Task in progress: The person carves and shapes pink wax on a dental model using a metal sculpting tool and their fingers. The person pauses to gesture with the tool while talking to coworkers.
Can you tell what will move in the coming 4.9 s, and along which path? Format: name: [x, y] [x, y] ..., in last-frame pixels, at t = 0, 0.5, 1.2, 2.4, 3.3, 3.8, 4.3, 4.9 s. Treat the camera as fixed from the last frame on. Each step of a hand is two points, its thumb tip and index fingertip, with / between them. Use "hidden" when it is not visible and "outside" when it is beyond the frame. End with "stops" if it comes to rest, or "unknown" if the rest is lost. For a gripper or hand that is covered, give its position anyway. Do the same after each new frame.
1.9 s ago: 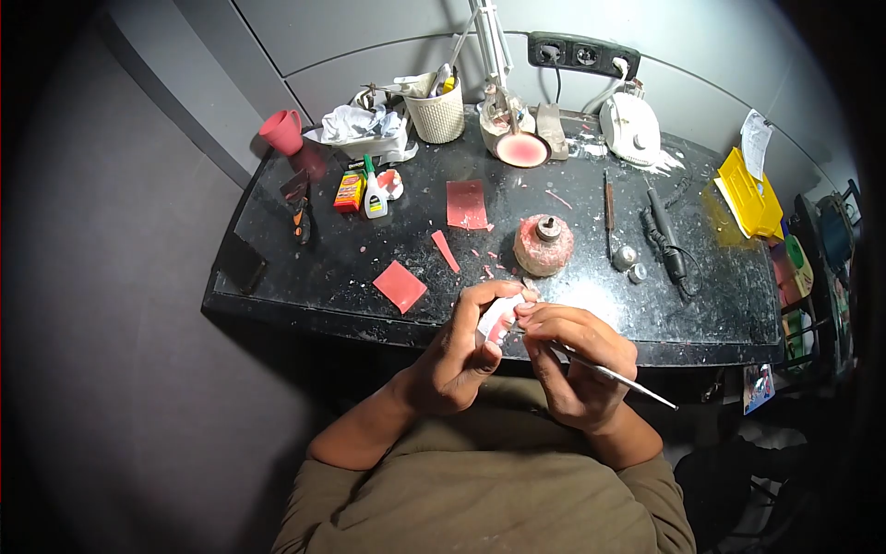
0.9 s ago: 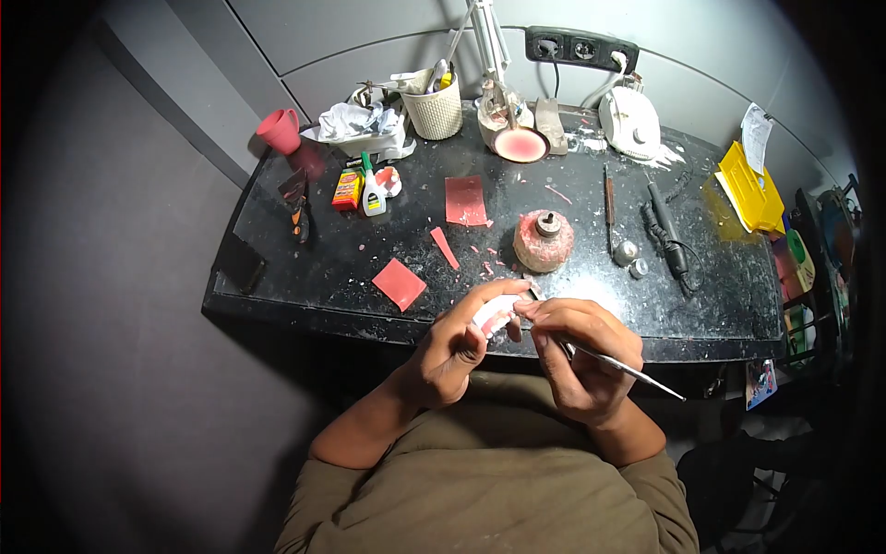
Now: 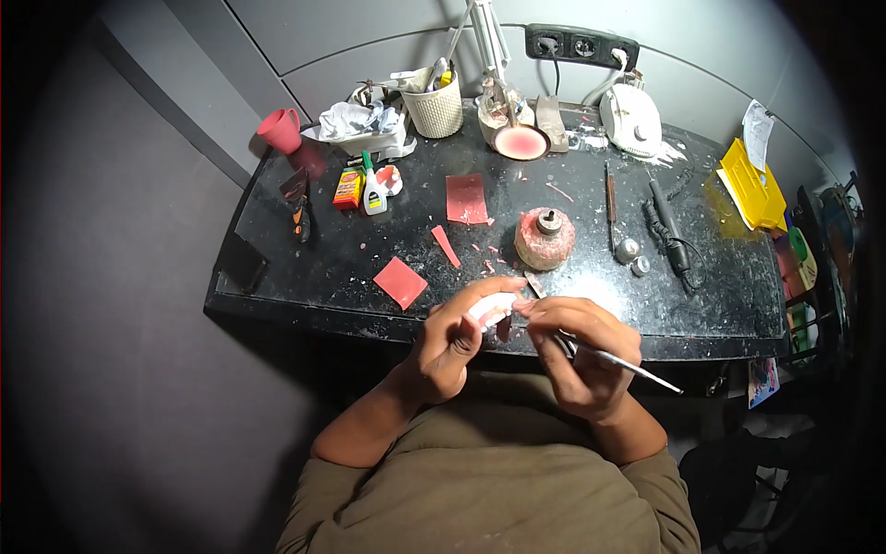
white dental model with pink wax: [493, 310] [491, 310] [494, 311] [487, 309] [495, 304] [476, 297] [526, 364] [529, 357]
thin metal sculpting tool with curved tip: [604, 355] [595, 358] [595, 358] [664, 297] [594, 366] [671, 301] [668, 361] [671, 348]
left hand: [478, 328]/[503, 276] [481, 333]/[488, 279] [495, 344]/[497, 282] [445, 289]/[493, 283] [492, 323]/[486, 279] [432, 250]/[485, 267] [538, 258]/[540, 343] [545, 259]/[543, 340]
right hand: [537, 329]/[539, 317] [530, 330]/[535, 315] [532, 329]/[534, 313] [623, 283]/[617, 280] [547, 324]/[540, 290] [622, 280]/[609, 265] [590, 355]/[601, 337] [589, 354]/[601, 335]

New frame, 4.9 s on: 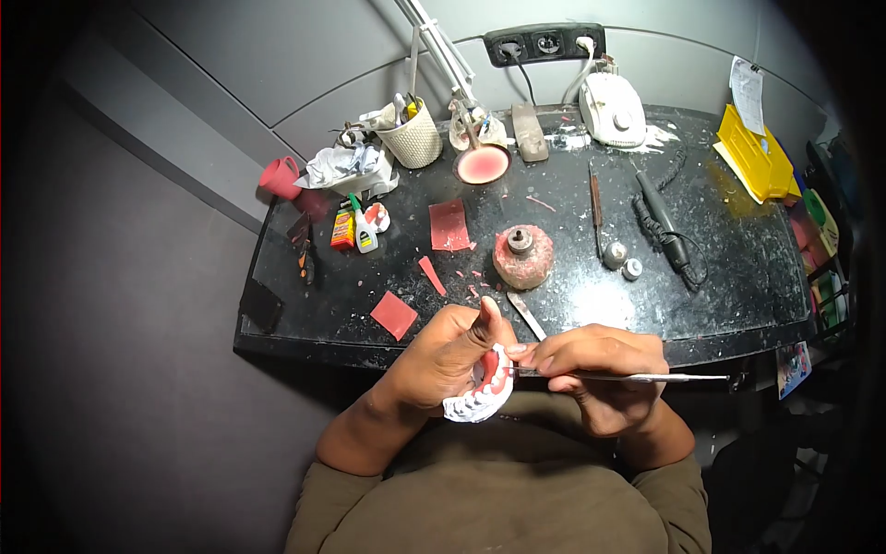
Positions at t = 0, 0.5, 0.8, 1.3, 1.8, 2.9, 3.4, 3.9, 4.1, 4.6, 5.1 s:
white dental model with pink wax: [482, 386] [479, 380] [479, 376] [482, 346] [492, 328] [432, 326] [443, 322] [453, 324] [468, 322] [474, 372] [469, 394]
thin metal sculpting tool with curved tip: [619, 377] [616, 373] [610, 369] [670, 309] [607, 383] [592, 255] [577, 241] stops
flat-handled metal scalpel: [529, 319] [529, 319] [529, 319] [529, 319] [529, 319] [529, 319] [546, 326] [638, 303] [607, 385] [579, 404] [584, 421]
left hand: [482, 291]/[506, 366] [479, 288]/[504, 362] [472, 285]/[505, 354] [403, 296]/[482, 313] [488, 370]/[500, 283] [488, 331]/[428, 299] [479, 331]/[430, 316] [482, 327]/[441, 321] [494, 329]/[457, 322] [495, 402]/[456, 330] [490, 436]/[452, 357]
right hand: [542, 382]/[547, 364] [538, 379]/[539, 366] [537, 373]/[538, 360] [619, 322]/[603, 316] [541, 369]/[549, 342] [614, 300]/[640, 295] [589, 359]/[587, 350] [583, 328]/[592, 317] [542, 368]/[561, 347] [512, 397]/[519, 364] [503, 419]/[510, 396]

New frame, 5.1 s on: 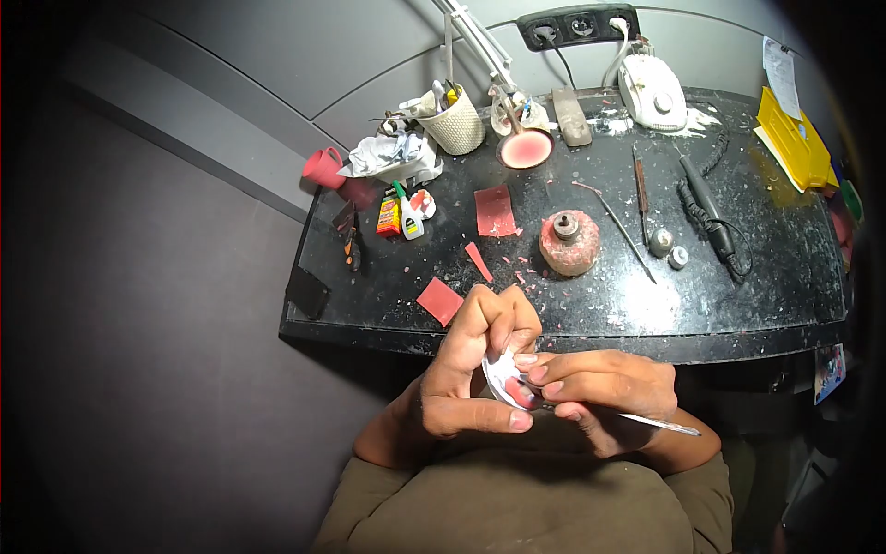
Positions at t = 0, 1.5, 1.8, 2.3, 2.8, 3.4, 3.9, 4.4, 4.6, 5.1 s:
white dental model with pink wax: [509, 381] [500, 312] [502, 313] [497, 321] [493, 327] [498, 323] [495, 329] [498, 343] [498, 342] [508, 306]
flat-handled metal scalpel: [623, 414] [592, 422] [590, 422] [595, 412] [599, 404] [592, 404] [607, 385] [608, 383] [609, 382] [638, 368]
left hand: [528, 425]/[494, 343] [538, 323]/[499, 318] [543, 328]/[498, 313] [538, 342]/[485, 296] [528, 347]/[486, 294] [536, 341]/[493, 295] [535, 349]/[489, 299] [534, 382]/[497, 298] [534, 382]/[495, 297] [530, 315]/[507, 298]
right hand: [542, 408]/[550, 385] [526, 368]/[540, 344] [531, 364]/[544, 339] [530, 362]/[541, 336] [528, 360]/[539, 337] [529, 351]/[537, 332] [539, 360]/[550, 330] unknown

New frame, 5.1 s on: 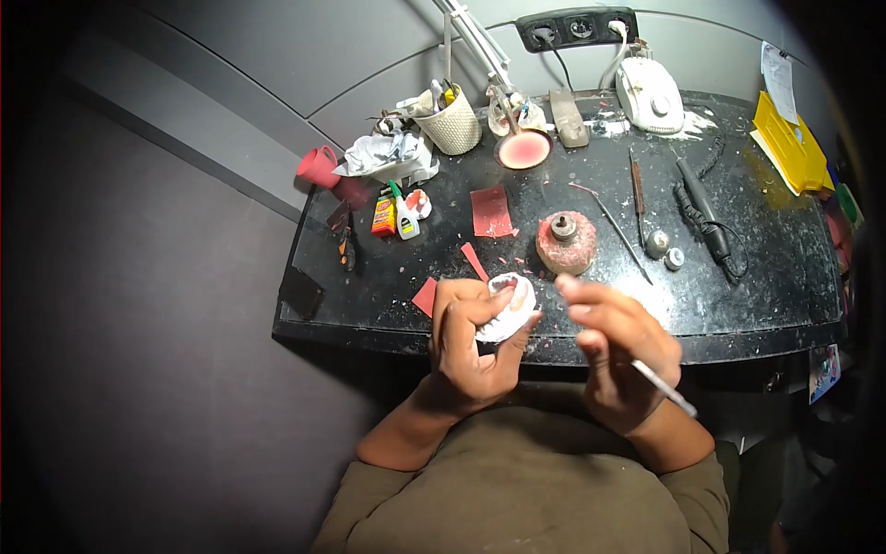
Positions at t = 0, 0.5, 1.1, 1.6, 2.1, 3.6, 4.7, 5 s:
white dental model with pink wax: [507, 306] [502, 311] [501, 311] [502, 305] [499, 307] [493, 347] stops
flat-handled metal scalpel: [641, 367] [608, 387] [607, 386] [647, 339] [653, 335] [604, 365] [604, 346] [600, 342]
left hand: [529, 315]/[506, 298] [545, 328]/[511, 309] [531, 311]/[513, 313] [525, 319]/[497, 298] [512, 330]/[495, 283] [478, 309]/[504, 298] stops
right hand: [567, 333]/[579, 306] [542, 342]/[549, 326] [544, 342]/[547, 329] [603, 326]/[596, 306] [634, 356]/[624, 316] [542, 364]/[540, 349] [550, 344]/[541, 334] [549, 346]/[538, 341]

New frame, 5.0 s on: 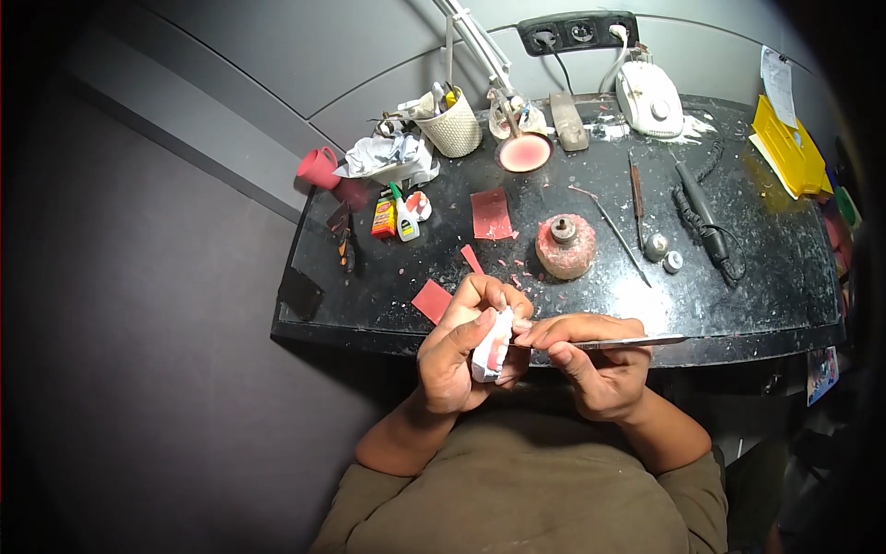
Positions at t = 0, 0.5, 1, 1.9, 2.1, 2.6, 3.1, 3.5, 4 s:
white dental model with pink wax: [493, 345] [495, 324] [497, 340] [503, 332] [502, 333] [513, 341] stops
flat-handled metal scalpel: [599, 343] [655, 294] [607, 391] [612, 379] [610, 384] [639, 390] [630, 404] [612, 424] [618, 415]
left hand: [480, 311]/[499, 299] [477, 319]/[503, 265] [527, 345]/[484, 302] [519, 334]/[398, 306] [513, 331]/[424, 286] [533, 354]/[499, 322] [535, 352]/[509, 325] [549, 362]/[511, 319] [533, 348]/[511, 319]
right hand: [549, 347]/[538, 342] [631, 303]/[616, 298] [542, 369]/[550, 346] [551, 360]/[550, 342] [551, 364]/[551, 345] [577, 374]/[596, 340] [552, 379]/[562, 349] [541, 376]/[549, 354] [546, 377]/[553, 351]

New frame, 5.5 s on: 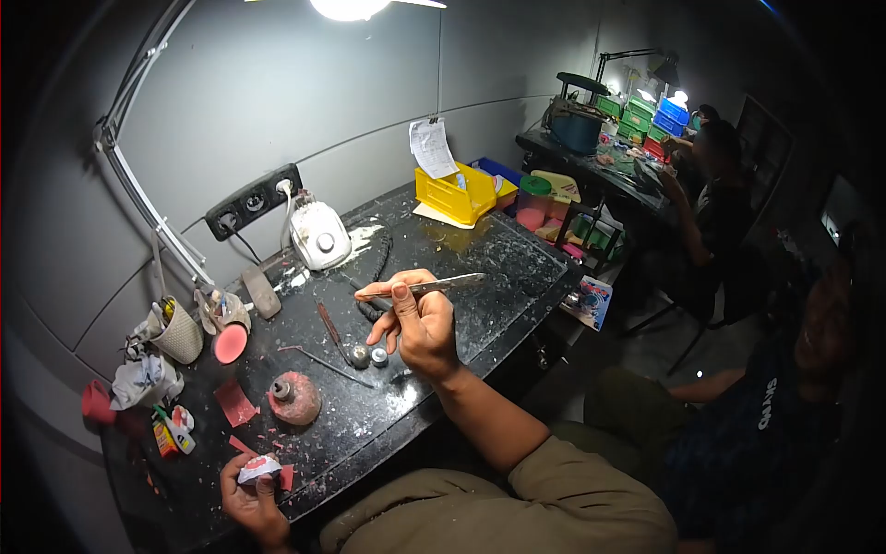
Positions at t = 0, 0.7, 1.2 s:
white dental model with pink wax: [259, 470] [248, 473] [231, 475]
left hand: [263, 471]/[244, 456] [244, 474]/[234, 461] [203, 477]/[213, 463]
right hand: [400, 283]/[385, 291] [399, 304]/[386, 300] [391, 301]/[382, 300]

